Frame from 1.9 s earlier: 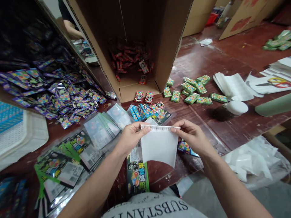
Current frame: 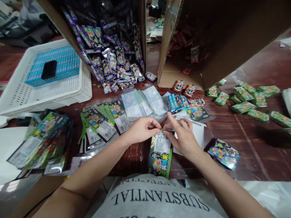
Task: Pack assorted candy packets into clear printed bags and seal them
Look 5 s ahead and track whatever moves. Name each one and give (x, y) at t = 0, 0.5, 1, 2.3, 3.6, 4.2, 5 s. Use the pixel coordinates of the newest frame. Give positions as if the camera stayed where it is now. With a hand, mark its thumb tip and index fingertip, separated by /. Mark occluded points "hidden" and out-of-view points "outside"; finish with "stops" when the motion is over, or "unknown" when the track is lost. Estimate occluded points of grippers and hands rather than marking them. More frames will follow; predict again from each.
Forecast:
filled green-and-black printed bag: (161, 153) (149, 121) (166, 150) (167, 163) (87, 147) (84, 150) (84, 150)
stack of filled candy bags: (43, 144) (43, 144) (43, 144) (43, 144) (43, 144) (44, 165) (51, 168)
left hand: (162, 131)/(161, 131) (131, 118)/(127, 105) (158, 138)/(154, 127) (166, 148)/(165, 144) outside unknown
right hand: (165, 131)/(168, 113) (187, 132)/(199, 116) (179, 130)/(194, 123) (185, 143)/(187, 124) (80, 126)/(85, 118) (33, 150)/(37, 144) (36, 164)/(35, 164)

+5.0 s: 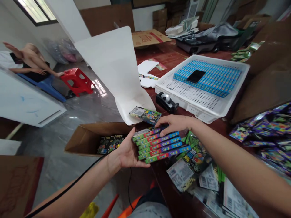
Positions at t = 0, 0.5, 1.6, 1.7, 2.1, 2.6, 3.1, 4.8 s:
filled green-and-black printed bag: (189, 166) (189, 166) (189, 166) (189, 166) (189, 166) (189, 166) (189, 166) (183, 153)
stack of filled candy bags: (160, 145) (157, 139) (150, 134) (150, 134) (169, 113) (138, 102) (141, 102) (147, 105)
single filled candy bag: (145, 115) (145, 115) (146, 105) (144, 104) (142, 114) (148, 126) (147, 117) (144, 115)
white display box with open lid: (126, 96) (126, 96) (126, 96) (126, 96) (127, 97) (149, 98) (150, 95) (143, 92)
left hand: (137, 128)/(152, 140) (132, 126)/(152, 137) (144, 104)/(145, 101) (141, 102)/(142, 100) (141, 113)/(142, 112) (145, 127)/(148, 124) (144, 121)/(147, 116) (143, 116)/(146, 95)
right hand: (161, 135)/(155, 129) (160, 139)/(154, 128) (161, 144)/(154, 120) (161, 144)/(154, 121) (176, 129)/(172, 98) (145, 115)/(143, 93) (147, 113)/(146, 91) (187, 157)/(184, 148)

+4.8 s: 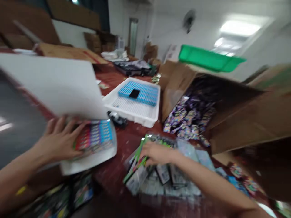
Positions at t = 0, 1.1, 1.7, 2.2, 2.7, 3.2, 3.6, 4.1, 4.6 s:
filled green-and-black printed bag: (139, 170) (91, 165) (96, 162) (81, 160) (90, 163) stops
stack of filled candy bags: (91, 136) (93, 139) (92, 138) (83, 135) stops
clear bag with green-and-black print: hidden hidden hidden hidden hidden hidden (248, 210) outside (228, 215)
left hand: (88, 150)/(88, 124) (86, 132)/(85, 124) (78, 131)/(80, 127) unknown
right hand: (144, 170)/(140, 163) (99, 172)/(100, 153) (106, 167)/(111, 142) (94, 158)/(101, 140) (184, 198)/(189, 172) (206, 185)/(196, 179) unknown

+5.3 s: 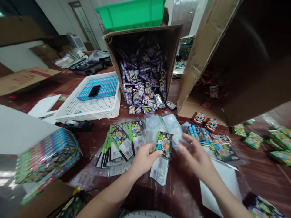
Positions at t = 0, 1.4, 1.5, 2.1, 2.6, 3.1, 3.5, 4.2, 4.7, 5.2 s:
clear bag with green-and-black print: (161, 157) (177, 161) stops
purple candy packet: hidden (169, 135) (181, 151) (205, 181) (202, 188) (201, 167) (197, 173) (193, 174) stops
blue candy packet: hidden (209, 166) (218, 184) (255, 208) (231, 199) (233, 199) (206, 187) stops
red candy packet: (222, 139) (222, 139) (222, 139) (222, 139) (222, 139) (222, 139) (222, 139) (222, 139) (229, 133) (260, 145)
green candy packet: (253, 140) (253, 140) (253, 140) (253, 140) (253, 140) (253, 140) (253, 140) (253, 140) (256, 135) outside
left hand: (165, 153)/(163, 153) (173, 131)/(171, 127) (184, 146)/(181, 141) (215, 208)/(222, 202) (207, 205)/(218, 174) (213, 176)/(197, 161) (215, 195)/(211, 166) (228, 178)/(235, 155) (223, 139)/(225, 128) (239, 151)/(250, 140)
right hand: (177, 147)/(175, 142) (215, 180)/(217, 151) (226, 201)/(227, 167) outside/(244, 203) outside/(243, 188) (232, 211)/(242, 183) (268, 215)/(287, 184) (269, 187)/(274, 162) (250, 138)/(257, 125) outside

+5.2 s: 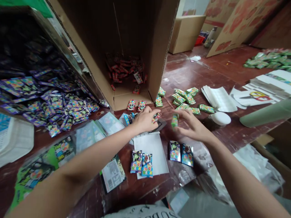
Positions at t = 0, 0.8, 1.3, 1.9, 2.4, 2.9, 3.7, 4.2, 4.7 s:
clear bag with green-and-black print: (112, 168) (112, 168) (108, 170) (94, 194) (111, 188) (114, 189) (115, 185) (117, 189) (119, 187)
purple candy packet: (136, 161) (136, 161) (136, 161) (137, 172) (136, 176) hidden hidden hidden hidden
blue candy packet: (147, 165) (147, 165) (147, 165) (147, 172) (143, 175) (141, 177) (135, 178) hidden hidden
red candy packet: (156, 116) (136, 184) (136, 184) (136, 184) (136, 184) (136, 184) (131, 194) (129, 202) (119, 207)
green candy packet: (175, 121) (175, 167) (166, 168) (152, 171) stops
left hand: (155, 125)/(159, 113) (75, 190)/(103, 166) (95, 178)/(121, 174) (103, 207)/(103, 173) (120, 203)/(117, 170) (123, 204)/(120, 171) (122, 199)/(120, 169) (126, 203)/(124, 169) (126, 197)/(122, 168)
right hand: (175, 129)/(173, 113) (178, 175)/(173, 157) (144, 197)/(140, 155) (141, 187)/(129, 166) (142, 195)/(129, 162) (147, 191)/(136, 168) (148, 198)/(137, 159) (151, 192)/(138, 171) (143, 201)/(134, 165)

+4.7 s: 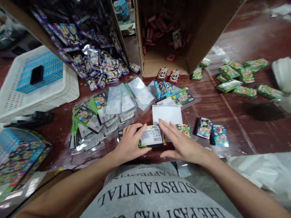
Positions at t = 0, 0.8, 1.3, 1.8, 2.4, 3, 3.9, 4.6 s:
clear bag with green-and-black print: (143, 137) (140, 135) (138, 139) (143, 129) (141, 136) (141, 137) (150, 136) (150, 136)
green candy packet: (184, 131) (160, 132) (152, 119) (141, 99) hidden hidden hidden hidden
left hand: (147, 146)/(147, 124) (144, 146)/(140, 122) (142, 126)/(143, 127) (142, 115)/(140, 114) (136, 119)/(136, 115) (135, 113)/(136, 114) (151, 113)/(152, 115) (156, 114)/(159, 115)
right hand: (163, 152)/(162, 122) (168, 138)/(155, 123) (163, 126)/(146, 115) (155, 115)/(144, 93) (149, 119)/(150, 114) (144, 113)/(145, 114) (167, 102)/(166, 102) (164, 105)/(163, 102)

